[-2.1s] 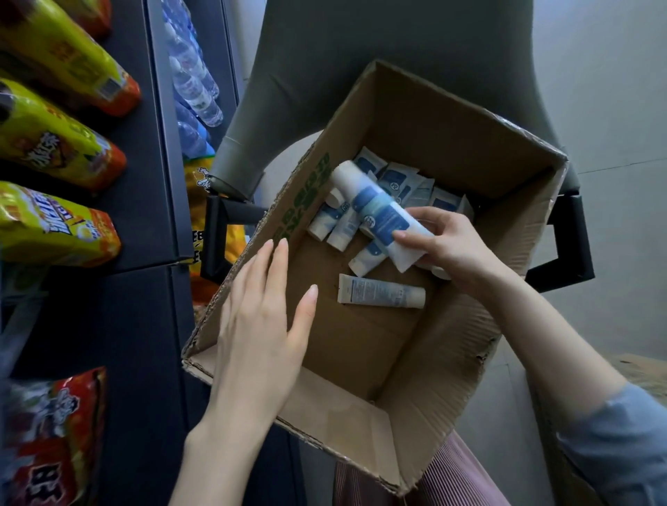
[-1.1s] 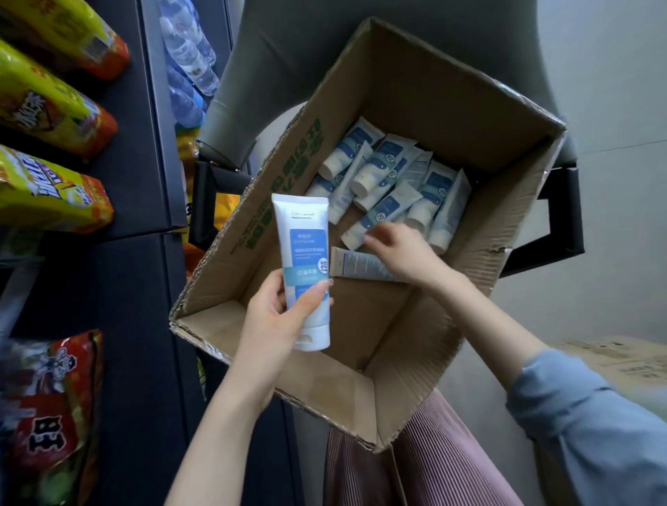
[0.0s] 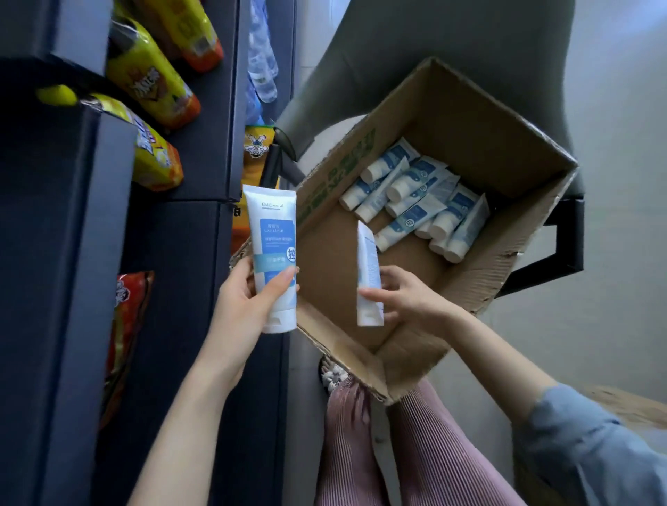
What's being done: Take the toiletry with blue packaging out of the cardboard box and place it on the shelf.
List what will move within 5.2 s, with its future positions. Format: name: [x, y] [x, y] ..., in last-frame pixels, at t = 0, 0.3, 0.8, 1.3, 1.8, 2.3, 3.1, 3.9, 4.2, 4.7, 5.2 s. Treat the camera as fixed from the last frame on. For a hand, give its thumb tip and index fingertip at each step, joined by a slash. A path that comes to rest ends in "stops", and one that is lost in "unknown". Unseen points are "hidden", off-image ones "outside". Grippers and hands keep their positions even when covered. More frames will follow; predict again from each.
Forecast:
white tube with blue label: [274, 258] [190, 305] hidden hidden hidden hidden hidden hidden hidden hidden hidden
white tube with blue label: [368, 274] [332, 359] hidden hidden hidden hidden hidden hidden hidden hidden hidden
left hand: [292, 269]/[290, 252] [231, 312]/[227, 280] outside unknown
right hand: [358, 289]/[367, 270] [361, 295]/[340, 257] [280, 436]/[213, 405] unknown

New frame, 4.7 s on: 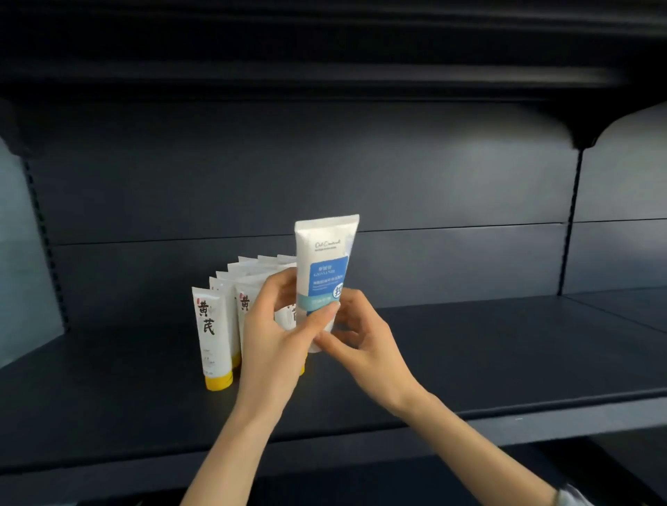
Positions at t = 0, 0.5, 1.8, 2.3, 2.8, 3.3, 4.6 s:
white tube with blue label: [323, 280] [350, 253] [344, 281] [346, 283] [346, 283] [346, 283] hidden
left hand: [335, 305]/[313, 271] [293, 327]/[275, 293] [265, 383]/[234, 359] [238, 427]/[226, 365] outside/[280, 458] outside outside
right hand: [311, 326]/[316, 291] [322, 281]/[329, 260] [335, 300]/[354, 291] [364, 317]/[383, 293] [500, 504]/[524, 427] outside outside

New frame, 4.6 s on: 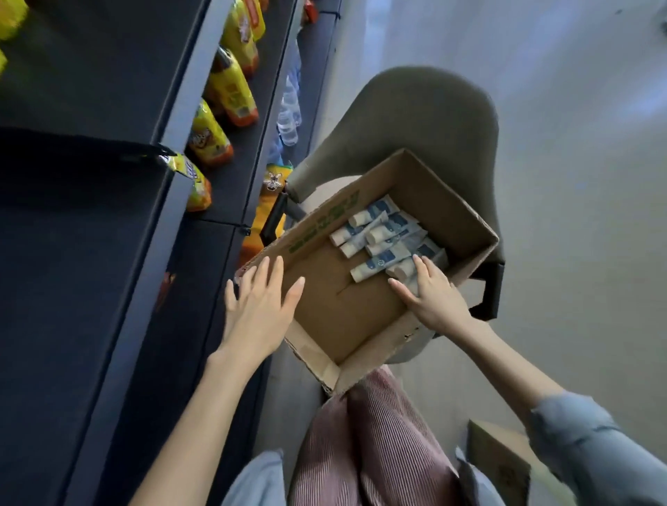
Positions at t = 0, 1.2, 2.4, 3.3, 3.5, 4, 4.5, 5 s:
white tube with blue label: [380, 262] [375, 261] [323, 257] [315, 259] [308, 262] [251, 329] outside hidden
white tube with blue label: [390, 227] [390, 227] [390, 227] [388, 225] [377, 228] [328, 276] outside hidden
left hand: [299, 278]/[277, 251] [317, 269]/[304, 252] [332, 251]/[327, 244] [325, 246]/[318, 246] [322, 259]/[310, 253] [272, 331]/[252, 318] outside unknown
right hand: [390, 278]/[415, 251] [355, 259]/[353, 262] [357, 257]/[359, 258] [374, 221]/[396, 224] [362, 230]/[375, 230] [320, 280]/[318, 281] outside unknown

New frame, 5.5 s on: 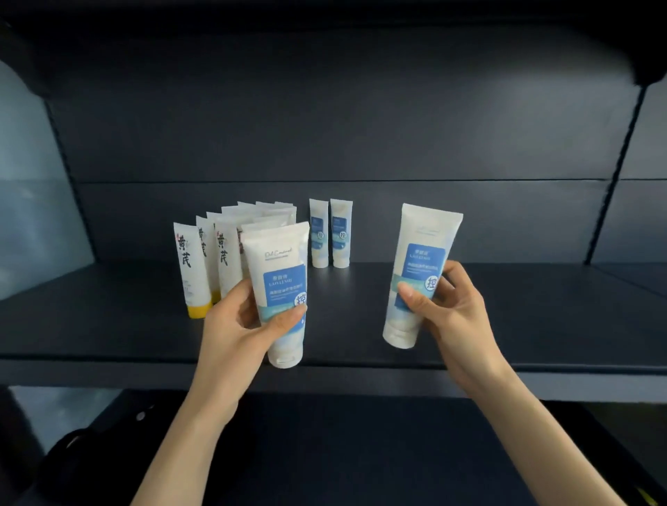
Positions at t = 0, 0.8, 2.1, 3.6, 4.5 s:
white tube with blue label: [280, 293] [271, 231] [326, 237] [316, 238] [315, 238]
white tube with blue label: [420, 275] [369, 233] stops
left hand: [302, 313]/[292, 281] [285, 247]/[276, 223] [343, 243]/[323, 221] [238, 326]/[236, 287] [210, 328]/[234, 286]
right hand: [402, 291]/[412, 273] [359, 237]/[375, 236] [322, 273]/[332, 226] [306, 254]/[326, 239] [320, 254]/[348, 234]

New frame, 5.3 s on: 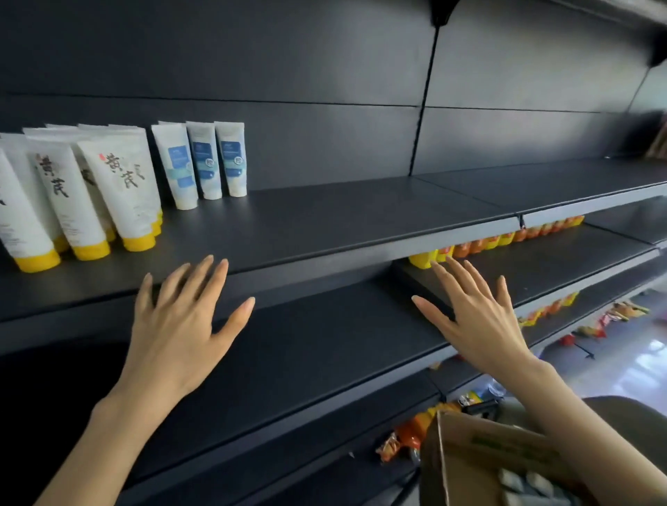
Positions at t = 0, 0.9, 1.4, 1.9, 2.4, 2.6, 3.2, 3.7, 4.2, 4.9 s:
white tube with blue label: hidden [538, 501] [538, 501] [538, 501] [536, 499] [537, 498] [530, 473] [532, 457] [512, 438] [504, 432]
left hand: [252, 301]/[220, 269] [501, 387]/[473, 356] [512, 423]/[497, 400] [515, 465]/[504, 444] [505, 461]/[492, 445] [506, 458]/[496, 443] [521, 457]/[511, 452] [542, 457]/[539, 463] [521, 445]/[515, 445] [513, 435]/[506, 439]
right hand: [419, 300]/[433, 256] [637, 487]/outside outside [518, 489]/outside [522, 489]/outside [523, 485]/outside [533, 491]/[522, 480] [533, 474]/[516, 461] [549, 503]/outside [552, 499]/outside

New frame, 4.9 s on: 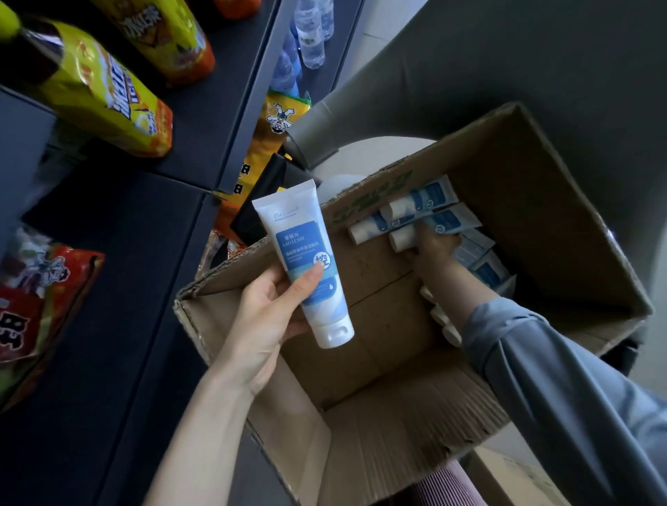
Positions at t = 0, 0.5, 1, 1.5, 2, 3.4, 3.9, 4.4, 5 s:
white tube with blue label: [306, 263] [217, 361] hidden hidden hidden hidden hidden hidden hidden
white tube with blue label: [435, 226] [380, 282] outside hidden hidden hidden hidden hidden hidden
left hand: [321, 274]/[321, 257] [247, 397]/[244, 339] unknown
right hand: [417, 216]/[439, 226] [356, 306]/[371, 283] outside unknown

